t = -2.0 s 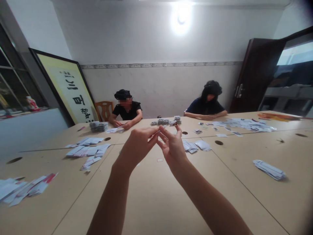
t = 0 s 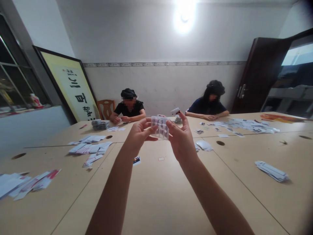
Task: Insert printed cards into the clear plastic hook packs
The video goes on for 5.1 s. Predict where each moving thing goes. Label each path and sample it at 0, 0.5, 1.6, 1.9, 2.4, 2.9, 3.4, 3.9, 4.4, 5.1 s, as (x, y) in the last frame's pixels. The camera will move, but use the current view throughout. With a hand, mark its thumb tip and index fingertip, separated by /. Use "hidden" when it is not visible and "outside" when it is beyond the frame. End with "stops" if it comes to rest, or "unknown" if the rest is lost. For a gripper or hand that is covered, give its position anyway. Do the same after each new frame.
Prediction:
clear plastic hook pack: (159, 128) (154, 126) (152, 117) (151, 119) (149, 121) (153, 122) (154, 122) (152, 123) (151, 120) (156, 124)
black printed card: (176, 112) (174, 120) (163, 127) (161, 127) (162, 129) (161, 129) (163, 128) (163, 129) (163, 129) (166, 133)
left hand: (161, 125)/(159, 122) (155, 126)/(150, 118) (170, 134)/(160, 117) (167, 129)/(160, 122) (154, 126)/(154, 128) (157, 126)/(156, 131) (160, 130)/(156, 130) (162, 134)/(158, 128) (157, 125)/(155, 125) (159, 132)/(158, 133)
right hand: (168, 120)/(177, 111) (179, 119)/(176, 117) (166, 126)/(163, 125) (162, 130)/(159, 129) (170, 126)/(163, 128) (158, 128)/(163, 128) (162, 126)/(165, 127) (165, 126)/(167, 127) (165, 126)/(166, 127) (165, 129)/(167, 130)

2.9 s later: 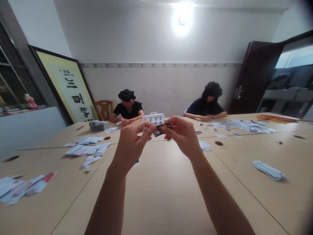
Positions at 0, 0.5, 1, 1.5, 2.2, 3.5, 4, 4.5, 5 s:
black printed card: (162, 129) (164, 128) (164, 129) (164, 129) (167, 133) (168, 135) (168, 135) (167, 135) (167, 131)
left hand: (158, 126)/(157, 132) (161, 130)/(157, 130) (163, 134)/(158, 128) (158, 125)/(156, 125) (160, 132)/(159, 133) (162, 137)/(161, 136) (162, 137)/(161, 136) (162, 138)/(160, 138) (162, 133)/(160, 135)
right hand: (160, 128)/(164, 128) (163, 126)/(166, 127) (166, 126)/(168, 127) (166, 126)/(168, 127) (166, 129)/(168, 130) (167, 131)/(167, 131) (167, 131)/(168, 131) (166, 131)/(168, 132) (167, 128)/(168, 129)

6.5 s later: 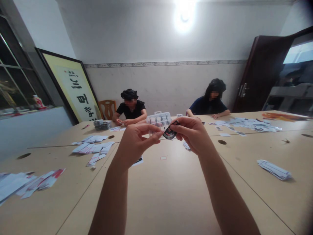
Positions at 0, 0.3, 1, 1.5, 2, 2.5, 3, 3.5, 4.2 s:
clear plastic hook pack: (158, 123) (159, 122) (158, 122) (158, 121) (156, 119) (151, 117) (149, 116) (162, 134) (165, 127)
black printed card: (171, 131) (171, 131) (170, 129) (170, 127) (168, 125) (167, 127) (168, 124) (186, 111) (177, 117)
left hand: (165, 134)/(164, 133) (164, 134)/(163, 133) (163, 132)/(162, 132) (165, 129)/(162, 131) (162, 127)/(160, 128) (163, 125)/(161, 126) (161, 124)/(159, 124) (164, 137)/(169, 139) (166, 127)/(160, 117)
right hand: (170, 127)/(171, 128) (170, 127)/(171, 128) (170, 126)/(170, 128) (170, 125)/(170, 125) (168, 124)/(169, 125) (165, 123)/(166, 125) (168, 122)/(169, 122) (187, 114)/(189, 114) (179, 115)/(182, 117)

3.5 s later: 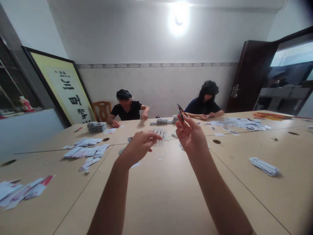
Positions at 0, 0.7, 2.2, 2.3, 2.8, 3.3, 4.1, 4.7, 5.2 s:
clear plastic hook pack: (157, 136) (160, 129) (165, 136) stops
black printed card: (181, 113) (172, 119) (166, 131) stops
left hand: (159, 139)/(165, 141) (161, 129)/(156, 119) (156, 124)/(156, 125) (156, 125)/(157, 124) (156, 124)/(155, 127) (165, 134)/(155, 128) (167, 134)/(155, 128) (161, 127)/(155, 128) (162, 128)/(155, 128)
right hand: (181, 115)/(184, 115) (174, 117)/(177, 118) (167, 128)/(168, 129) stops

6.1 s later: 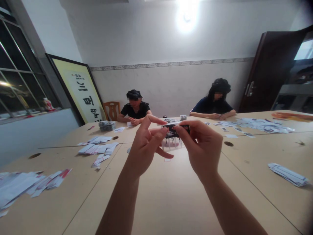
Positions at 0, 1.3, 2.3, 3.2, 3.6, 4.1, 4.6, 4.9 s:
clear plastic hook pack: (174, 137) (174, 137) (175, 135) (172, 134) (172, 130) (174, 134) (173, 135) (175, 136)
black printed card: (175, 131) (175, 131) (176, 130) (175, 127) (171, 124) (174, 126) stops
left hand: (171, 128)/(163, 127) (165, 123)/(164, 125) (176, 132)/(164, 127) (171, 125)/(164, 126) (168, 123)/(160, 126) (171, 124)/(160, 126) (168, 124)/(158, 128) (167, 124)/(159, 127)
right hand: (176, 127)/(177, 129) (176, 127)/(177, 129) (177, 127)/(177, 129) (175, 123)/(175, 124) (177, 121)/(180, 123) (181, 121)/(184, 129) (186, 119)/(190, 129) (180, 122)/(183, 119)

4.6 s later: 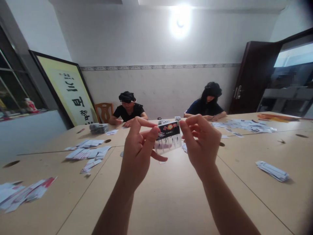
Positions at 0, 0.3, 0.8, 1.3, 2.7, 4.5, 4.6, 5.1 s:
clear plastic hook pack: (168, 138) (169, 139) (169, 139) (166, 136) (135, 140) stops
black printed card: (168, 130) (168, 131) (169, 132) (166, 129) (134, 138) stops
left hand: (162, 127)/(152, 130) (161, 127)/(153, 130) (163, 125)/(156, 129) (165, 134)/(154, 127) (132, 136)/(128, 136) (136, 165)/(135, 160) (137, 167)/(136, 162) (134, 168)/(133, 163)
right hand: (180, 122)/(184, 131) (174, 125)/(177, 121) (179, 117)/(173, 125) (172, 124)/(169, 123) (185, 120)/(183, 113) (197, 188)/(188, 172) (175, 171)/(168, 165) (172, 176)/(166, 174)

